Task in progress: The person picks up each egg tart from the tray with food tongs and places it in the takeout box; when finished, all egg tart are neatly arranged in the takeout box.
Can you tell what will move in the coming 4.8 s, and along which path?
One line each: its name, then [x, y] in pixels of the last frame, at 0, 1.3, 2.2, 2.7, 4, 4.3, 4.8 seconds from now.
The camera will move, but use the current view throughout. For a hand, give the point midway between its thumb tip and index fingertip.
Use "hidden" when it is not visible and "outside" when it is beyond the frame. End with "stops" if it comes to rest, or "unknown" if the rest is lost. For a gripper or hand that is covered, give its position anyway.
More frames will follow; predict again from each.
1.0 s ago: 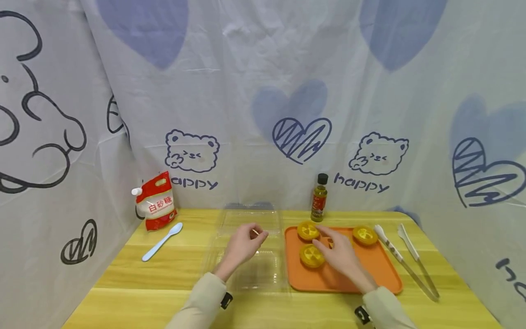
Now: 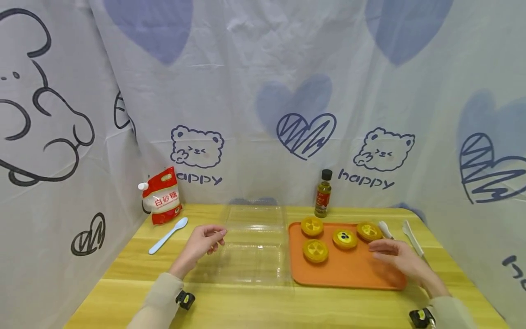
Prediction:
white-tipped food tongs: [409, 251] [409, 251] [413, 254] [411, 246] [400, 244] stops
right hand: [364, 246] [408, 259] [406, 257] [404, 249] [399, 247] stops

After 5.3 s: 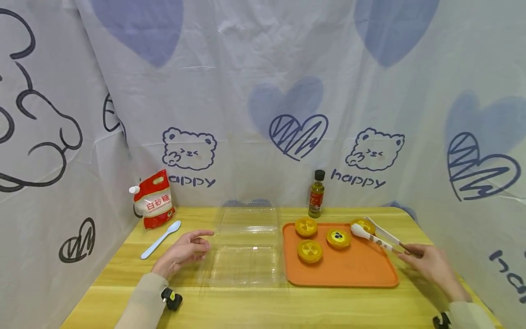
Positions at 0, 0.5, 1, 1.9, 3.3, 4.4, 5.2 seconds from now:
white-tipped food tongs: [392, 243] [385, 239] [371, 235] [340, 232] [294, 242] [274, 245] [264, 247]
egg tart with yellow fruit: [362, 228] [357, 224] [341, 219] [310, 217] [261, 233] [240, 241] [229, 247]
right hand: [390, 245] [387, 242] [375, 238] [344, 233] [298, 243] [280, 244] [268, 242]

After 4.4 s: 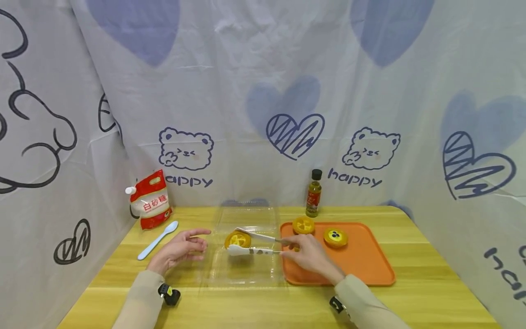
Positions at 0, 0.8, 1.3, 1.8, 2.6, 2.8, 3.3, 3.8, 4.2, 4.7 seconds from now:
white-tipped food tongs: [271, 245] [261, 247] [259, 247] [258, 247] [259, 246] [258, 247] [261, 245] [263, 245] [270, 242] [284, 243]
egg tart with yellow fruit: [238, 241] [227, 247] stops
right hand: [277, 243] [266, 242] [261, 243] [262, 242] [262, 241] [261, 242] [265, 241] [266, 241] [275, 238] [287, 241]

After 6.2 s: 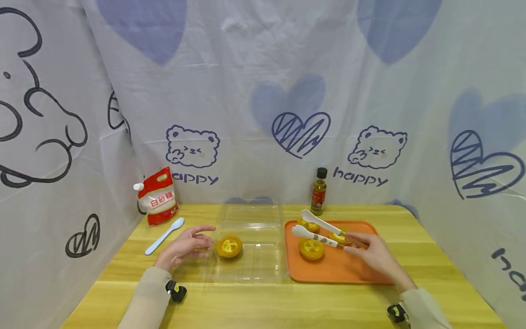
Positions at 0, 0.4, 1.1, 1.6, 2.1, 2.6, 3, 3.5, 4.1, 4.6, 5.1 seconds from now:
white-tipped food tongs: [335, 237] [350, 238] [366, 242] [373, 243] [374, 245] [373, 246] [373, 246] [371, 241] [359, 239] [345, 239] [331, 239]
egg tart with blueberries: [339, 237] [339, 237] [339, 237] [339, 237] [339, 237] [340, 237] [339, 236] [336, 229] [324, 226] [309, 226] [296, 228]
right hand: [337, 236] [350, 238] [366, 241] [373, 243] [375, 244] [373, 245] [372, 245] [371, 241] [359, 240] [346, 239] [333, 239]

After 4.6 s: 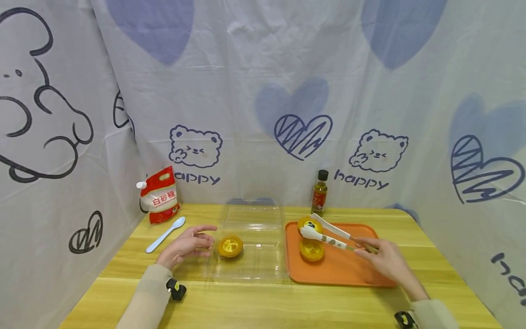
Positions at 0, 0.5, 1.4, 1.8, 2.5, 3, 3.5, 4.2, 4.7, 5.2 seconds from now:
white-tipped food tongs: [345, 240] [331, 241] [312, 243] [299, 246] [286, 254] [280, 258] [281, 257] [282, 256] [275, 257] [273, 257]
egg tart with blueberries: [310, 227] [297, 229] [276, 232] [264, 238] [250, 251] [245, 262] [244, 264] [240, 266] [232, 267] [229, 267]
right hand: [346, 241] [333, 241] [314, 243] [303, 245] [291, 252] [285, 254] [285, 253] [288, 251] [280, 251] [279, 251]

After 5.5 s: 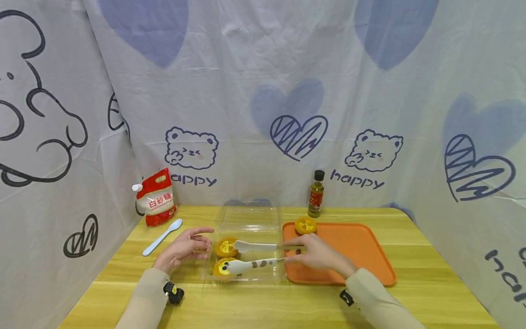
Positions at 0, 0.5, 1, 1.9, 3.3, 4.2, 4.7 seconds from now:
white-tipped food tongs: [275, 254] [282, 252] [296, 250] [319, 246] [346, 252] stops
right hand: [280, 248] [286, 248] [298, 246] [321, 243] [347, 250] stops

